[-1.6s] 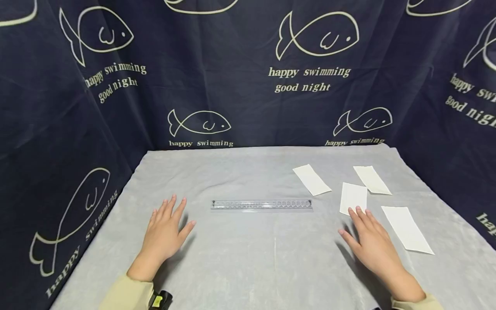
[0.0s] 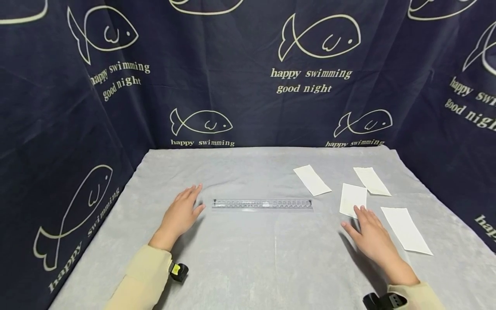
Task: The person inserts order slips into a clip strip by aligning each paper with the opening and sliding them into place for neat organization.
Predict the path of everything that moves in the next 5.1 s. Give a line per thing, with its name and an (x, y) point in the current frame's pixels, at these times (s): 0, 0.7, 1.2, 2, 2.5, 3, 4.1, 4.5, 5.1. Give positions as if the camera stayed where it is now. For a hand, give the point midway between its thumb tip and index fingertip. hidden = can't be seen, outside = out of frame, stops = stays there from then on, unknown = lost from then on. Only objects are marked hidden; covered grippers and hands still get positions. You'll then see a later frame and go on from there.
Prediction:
white paper order slip: (353, 200) (353, 200) (353, 200) (354, 200) (352, 200) (347, 196) (347, 196) (346, 197) (339, 195)
left hand: (207, 196) (213, 196) (219, 197) stops
right hand: (355, 215) (360, 210) (365, 208) (368, 211) (365, 212) (364, 212) (363, 210) (362, 211) (356, 208)

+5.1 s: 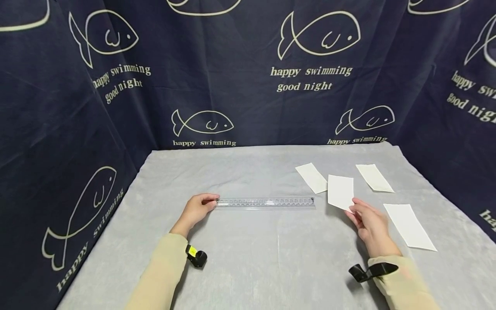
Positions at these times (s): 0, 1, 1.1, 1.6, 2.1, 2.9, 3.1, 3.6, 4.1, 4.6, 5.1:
white paper order slip: (340, 192) (321, 193) (320, 193) (311, 194) (302, 196) (290, 198) (286, 198) (279, 200) (274, 201) (266, 202) (258, 205)
right hand: (357, 205) (338, 205) (336, 205) (327, 205) (317, 206) (307, 209) (303, 209) (296, 211) (291, 213) (283, 215) (274, 217)

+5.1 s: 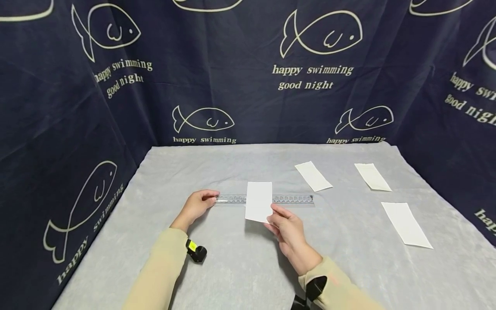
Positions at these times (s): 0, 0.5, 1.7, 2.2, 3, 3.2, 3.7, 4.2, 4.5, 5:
white paper order slip: (259, 201) (250, 205) (229, 216) (224, 218) (223, 224) (224, 222) (225, 220) (226, 217) stops
right hand: (274, 214) (265, 217) (244, 226) (239, 230) (238, 234) (238, 233) (240, 232) (240, 229) stops

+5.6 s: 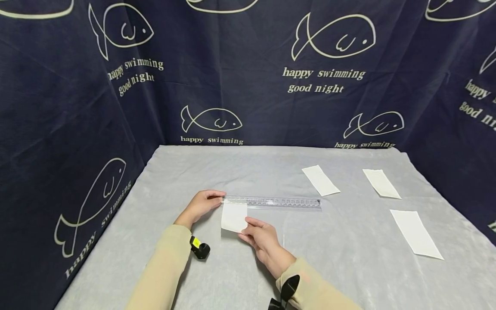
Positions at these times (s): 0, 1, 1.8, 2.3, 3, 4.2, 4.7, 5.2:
white paper order slip: (235, 215) (237, 216) (241, 215) (243, 216) (241, 215) (247, 215) (252, 215) (256, 215)
right hand: (248, 227) (251, 228) (256, 228) (257, 228) (253, 227) (259, 227) (264, 227) (268, 227)

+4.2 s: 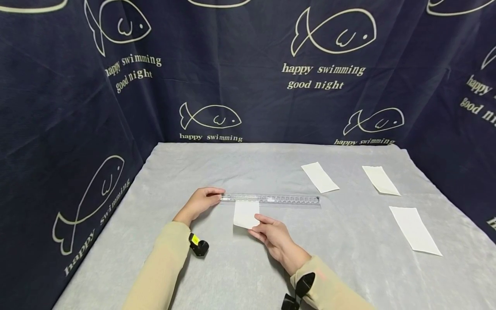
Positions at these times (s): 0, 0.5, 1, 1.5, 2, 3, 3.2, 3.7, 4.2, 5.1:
white paper order slip: (246, 213) (251, 212) (255, 212) (259, 212) (260, 212) (263, 212) (265, 211) (267, 212) (271, 212) (279, 212)
right hand: (258, 224) (263, 225) (267, 225) (271, 225) (273, 225) (274, 222) (277, 223) (281, 223) (285, 223) (293, 223)

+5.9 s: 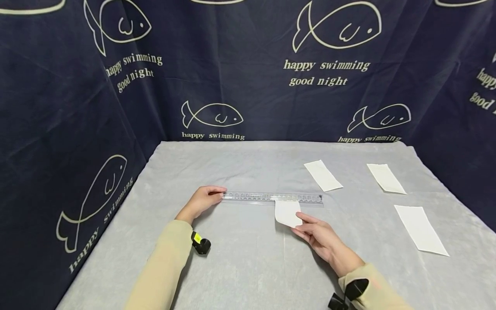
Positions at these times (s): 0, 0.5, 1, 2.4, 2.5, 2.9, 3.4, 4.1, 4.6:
white paper order slip: (288, 211) (289, 211) (293, 211) (303, 211) (303, 212) (305, 211) (308, 211) (311, 212) (312, 212)
right hand: (302, 223) (306, 222) (309, 223) (319, 223) (320, 224) (321, 224) (323, 223) stops

